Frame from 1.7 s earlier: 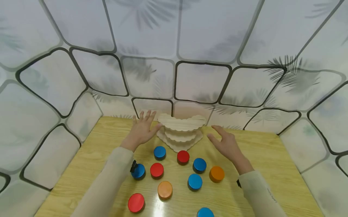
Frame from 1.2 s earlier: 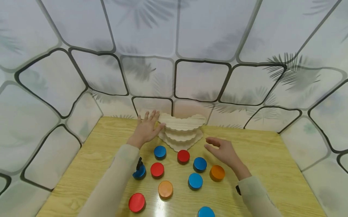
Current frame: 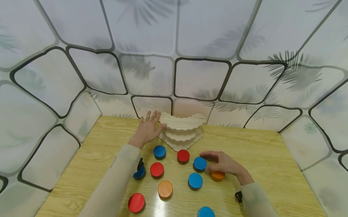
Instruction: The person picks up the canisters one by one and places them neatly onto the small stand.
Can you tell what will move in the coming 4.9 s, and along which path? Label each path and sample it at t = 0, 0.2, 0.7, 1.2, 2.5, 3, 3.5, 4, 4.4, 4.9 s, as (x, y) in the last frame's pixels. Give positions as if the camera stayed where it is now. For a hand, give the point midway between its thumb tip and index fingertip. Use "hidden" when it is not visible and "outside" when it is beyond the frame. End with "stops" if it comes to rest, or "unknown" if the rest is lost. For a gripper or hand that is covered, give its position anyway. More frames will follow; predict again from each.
blue round canister: (200, 164) (200, 164) (200, 164) (200, 163) (194, 129) (186, 120) (180, 116) (174, 115) (170, 114) (168, 114)
right hand: (202, 161) (202, 162) (201, 162) (200, 162) (194, 130) (186, 121) (179, 116) (173, 114) (169, 114) (167, 113)

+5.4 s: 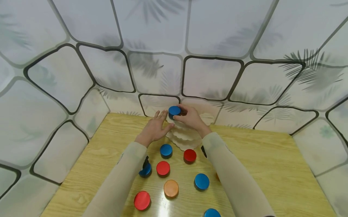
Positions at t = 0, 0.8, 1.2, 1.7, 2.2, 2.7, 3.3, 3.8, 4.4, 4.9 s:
orange round canister: (218, 177) (218, 177) (218, 177) (218, 177) (218, 177) (225, 174) (224, 172) (216, 156) (205, 131) (196, 119)
right hand: (174, 111) (192, 118) (209, 139) (225, 158) (226, 167) (226, 171) (223, 171) (215, 154) (204, 131) (194, 120)

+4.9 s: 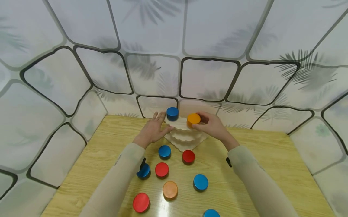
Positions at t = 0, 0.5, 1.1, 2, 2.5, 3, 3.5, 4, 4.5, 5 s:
orange round canister: (194, 120) (187, 117) (184, 117) stops
right hand: (192, 120) (186, 118) (183, 118) (189, 117) (197, 132) (195, 149) (191, 154) (189, 156) (188, 157) (192, 151)

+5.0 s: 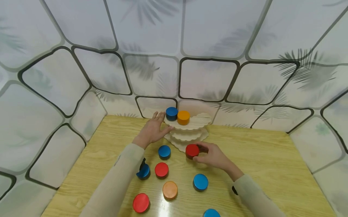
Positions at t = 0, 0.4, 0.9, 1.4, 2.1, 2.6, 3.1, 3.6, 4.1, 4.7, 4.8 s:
red round canister: (192, 151) (198, 132) (199, 123) (197, 121) stops
right hand: (191, 151) (199, 133) (199, 123) (196, 122) (196, 120) (201, 119) (204, 144) (202, 170) (200, 178) stops

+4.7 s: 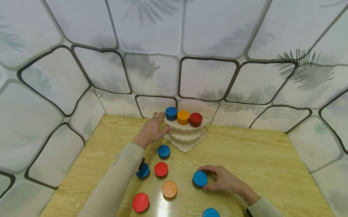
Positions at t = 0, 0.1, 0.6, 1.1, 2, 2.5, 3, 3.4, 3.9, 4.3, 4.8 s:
blue round canister: (200, 179) (200, 178) (206, 154) (211, 128) (209, 116) (207, 115) stops
right hand: (199, 178) (199, 177) (206, 154) (212, 128) (209, 115) (206, 114) (206, 114) (205, 114) (209, 118) (209, 121) (208, 121)

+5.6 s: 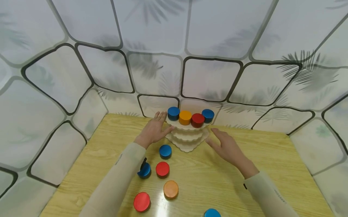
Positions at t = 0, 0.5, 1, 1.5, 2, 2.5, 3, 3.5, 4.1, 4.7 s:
blue round canister: (213, 214) (213, 214) (213, 214) (213, 214) (211, 215) (201, 185) (188, 153) (184, 140) (183, 137) (180, 133)
right hand: (209, 134) (208, 165) (210, 199) (212, 212) (209, 214) (199, 184) (186, 153) (182, 139) (183, 135) (183, 134)

